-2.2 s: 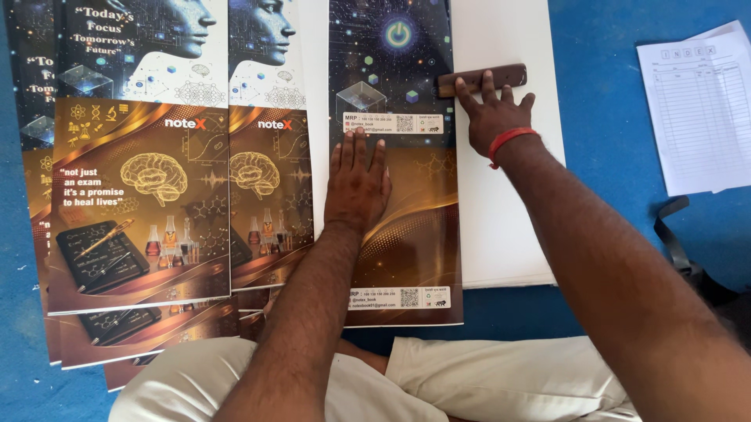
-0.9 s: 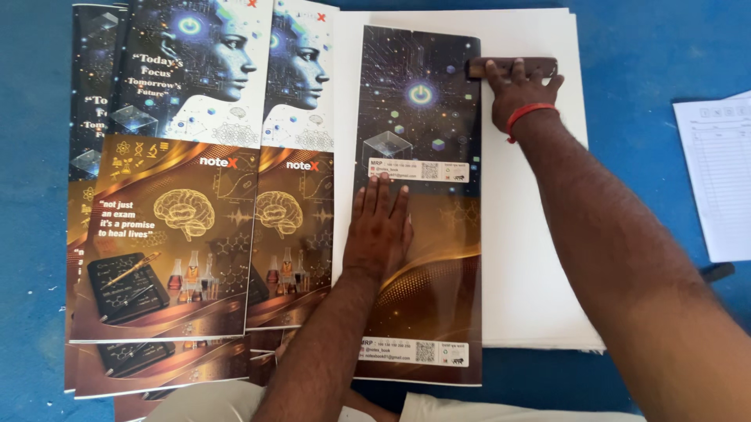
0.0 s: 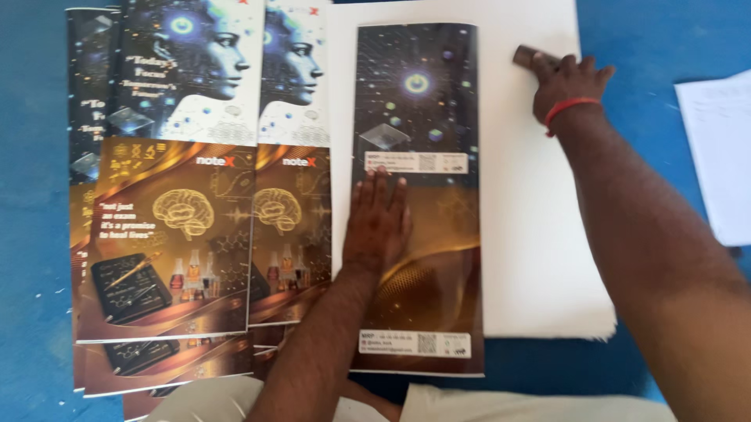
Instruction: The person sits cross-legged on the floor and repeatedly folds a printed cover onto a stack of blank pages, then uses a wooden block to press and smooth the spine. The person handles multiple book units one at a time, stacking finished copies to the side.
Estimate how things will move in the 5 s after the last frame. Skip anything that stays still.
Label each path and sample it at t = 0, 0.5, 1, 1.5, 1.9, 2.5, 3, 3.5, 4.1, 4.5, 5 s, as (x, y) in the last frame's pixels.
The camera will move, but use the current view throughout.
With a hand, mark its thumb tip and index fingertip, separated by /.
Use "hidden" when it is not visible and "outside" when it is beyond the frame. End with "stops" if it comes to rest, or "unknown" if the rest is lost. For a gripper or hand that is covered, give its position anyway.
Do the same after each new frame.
brown wooden block: (547, 64) (582, 251) (578, 269) (572, 283) (633, 272) (650, 273) stops
printed notebook cover: (417, 193) (422, 185) (419, 188) (439, 187) (500, 147) (461, 150) (455, 139) (466, 135) (468, 124) (263, 110) (205, 130)
left hand: (406, 212)/(400, 178) (419, 221)/(412, 184) (497, 358)/(451, 299) (480, 351)/(472, 332) (459, 289)/(457, 272) (400, 286)/(397, 281) (395, 270)/(391, 264) (397, 296)/(390, 291) (387, 288)/(400, 294) (392, 286)/(400, 290) (398, 309)/(399, 306)
right hand: (549, 88)/(539, 55) (574, 280)/(554, 240) (582, 294)/(592, 257) (581, 297)/(605, 273) (635, 286)/(640, 285) (541, 299)/(538, 296) (530, 310)/(528, 303) (543, 301)/(534, 301) (526, 327)/(534, 281) (329, 290)/(332, 258) (268, 301)/(286, 247)

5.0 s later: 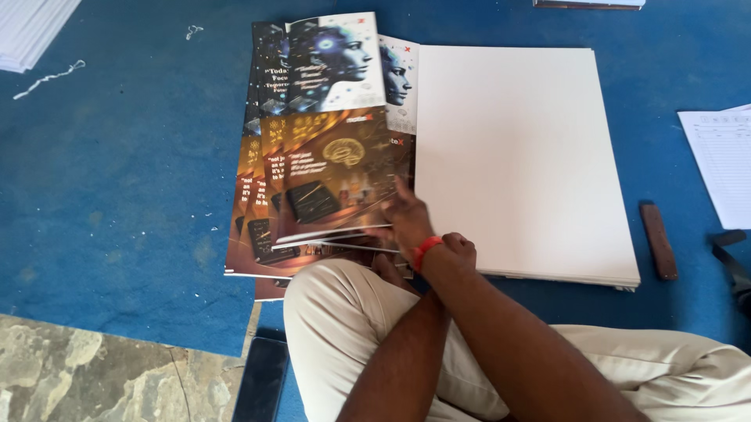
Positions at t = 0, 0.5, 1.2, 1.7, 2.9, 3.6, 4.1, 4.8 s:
printed notebook cover: (336, 122) (341, 147) stops
printed notebook cover: (516, 158) (516, 158) (516, 158) (525, 158) (540, 145) (531, 145) (521, 154) (518, 159)
left hand: (467, 244)/(466, 248) (479, 256)/(469, 242) (488, 260)/(458, 218) (488, 257)/(464, 219) (486, 163)/(480, 146) (523, 169)/(519, 139) (502, 156)/(494, 145) (465, 144)/(455, 145)
right hand: (386, 206)/(397, 179) (442, 207)/(434, 201) (608, 253)/(634, 248) (647, 227)/(667, 215) (500, 226)/(500, 214) (519, 172)/(532, 177) (506, 143)/(526, 102) (499, 148)/(520, 109)

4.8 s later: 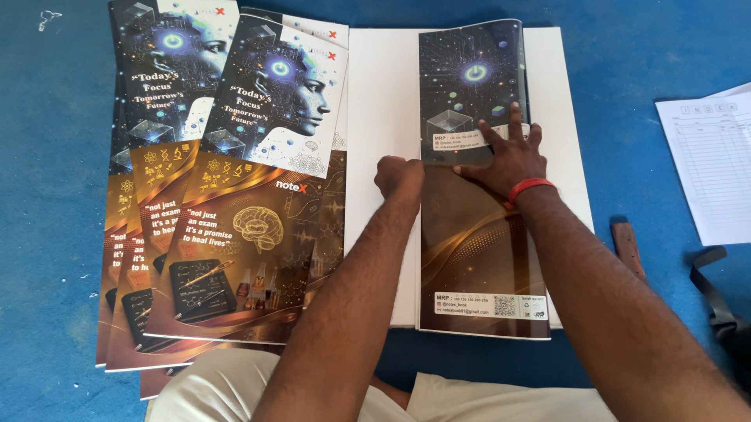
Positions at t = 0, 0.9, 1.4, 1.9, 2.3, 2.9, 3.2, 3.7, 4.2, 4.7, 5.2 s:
brown wooden block: (629, 256) (629, 256) (629, 256) (629, 256) (629, 256) (629, 256) (637, 255) (656, 256) (504, 146) (507, 158) (513, 180)
printed notebook cover: (479, 173) (478, 170) (473, 165) (447, 159) stops
left hand: (415, 166)/(403, 164) (417, 164)/(404, 166) (411, 158)/(404, 159) (387, 158)/(381, 159) (415, 176)/(416, 155) (421, 169)/(415, 142) (424, 172)/(427, 141) (425, 170)/(426, 141) stops
right hand: (454, 177)/(481, 122) (451, 175)/(479, 123) (449, 174)/(477, 119) (440, 200)/(447, 138) (444, 198)/(449, 140) (527, 196)/(529, 170) (613, 246)/(614, 221) (637, 255)/(657, 248) (492, 159)/(482, 138) (493, 167)/(489, 150) (502, 185)/(496, 173)

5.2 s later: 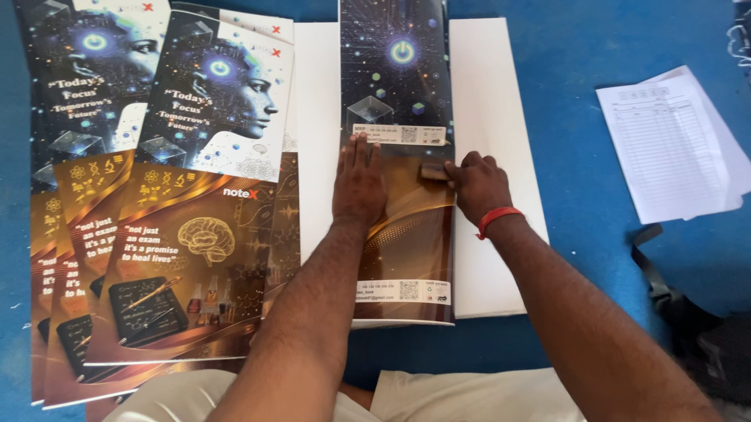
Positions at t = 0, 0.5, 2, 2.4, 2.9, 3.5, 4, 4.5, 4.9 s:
brown wooden block: (462, 173) (462, 205) (469, 278) (469, 302) (460, 341) (477, 243) (470, 195) (462, 171) (463, 152)
printed notebook cover: (399, 152) (398, 153) (401, 153) (399, 150) (398, 151) (387, 181) stops
left hand: (378, 172)/(374, 143) (374, 173)/(371, 144) (375, 173)/(373, 144) (374, 171)/(372, 142) (373, 172)/(372, 143) (362, 203)/(362, 170) stops
right hand: (453, 179)/(446, 167) (456, 208)/(446, 195) (471, 281)/(451, 262) (470, 304)/(449, 286) (471, 342)/(450, 331) (450, 275)/(462, 241) (452, 225)/(456, 194) (454, 203)/(453, 172) (457, 187)/(455, 155)

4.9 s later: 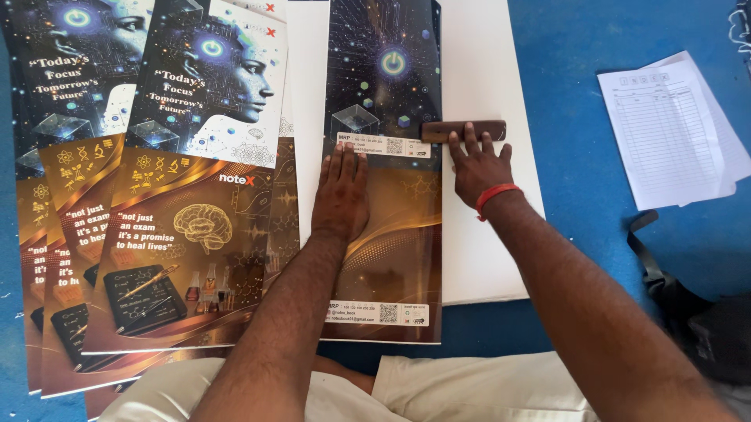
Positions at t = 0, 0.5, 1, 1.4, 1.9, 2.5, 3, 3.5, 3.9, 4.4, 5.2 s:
brown wooden block: (464, 131) (463, 116) (462, 96) (460, 82) (461, 64) (460, 40) (462, 30) (500, 106) (520, 225) (531, 247) (593, 247)
printed notebook cover: (383, 163) (384, 165) (383, 164) (383, 166) (384, 169) (382, 173) (381, 171) (383, 171) (391, 187) (382, 196) (500, 178)
left hand: (360, 186)/(360, 152) (359, 188)/(359, 154) (360, 185)/(360, 153) (359, 189)/(358, 153) (360, 187)/(358, 153) (359, 187)/(356, 152) (358, 182)/(356, 148) (358, 185)/(359, 148) (382, 195)/(368, 167) (443, 319)/(421, 268) (415, 247)/(404, 214)
right hand: (457, 167)/(455, 134) (460, 153)/(455, 120) (464, 130)/(453, 100) (463, 114)/(450, 85) (460, 97)/(449, 66) (459, 73)/(449, 41) (462, 65)/(459, 27) (502, 135)/(496, 105) (517, 239)/(506, 208) (524, 248)/(541, 232) (569, 242)/(571, 231)

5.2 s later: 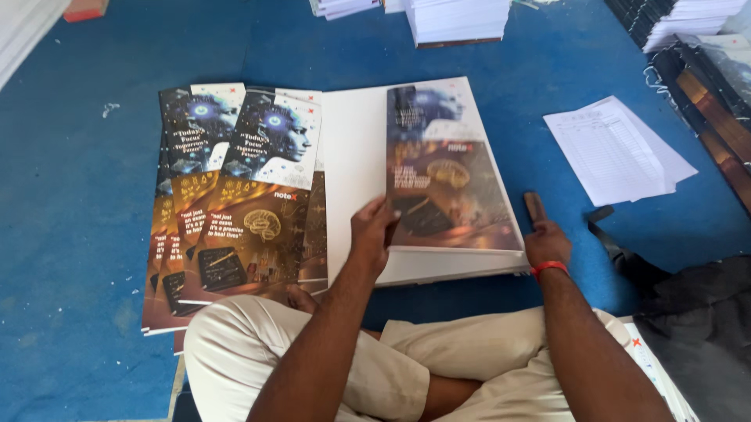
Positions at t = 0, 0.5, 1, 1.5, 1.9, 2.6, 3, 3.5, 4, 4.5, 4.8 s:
printed notebook cover: (446, 162) (421, 177) (417, 170) (421, 169) (422, 170) (425, 168) (426, 165) (426, 163) (428, 162) (418, 168) (392, 155)
left hand: (395, 211)/(390, 196) (386, 253)/(384, 243) (378, 246)/(376, 240) (388, 263)/(384, 264) (394, 260)/(391, 275) (390, 260)/(389, 270) (390, 257)/(389, 269) (392, 255)/(389, 269) (395, 258)/(388, 271) (375, 243)/(381, 260) (362, 247)/(381, 260)
right hand: (536, 230)/(538, 223) (477, 253)/(478, 250) (472, 246)/(472, 246) (474, 239)/(471, 242) (468, 243)/(468, 240) (468, 242)/(475, 234) (468, 241)/(482, 234) (467, 240)/(474, 232) (471, 235)/(473, 232) (472, 242)/(474, 221) (440, 232)/(449, 202)

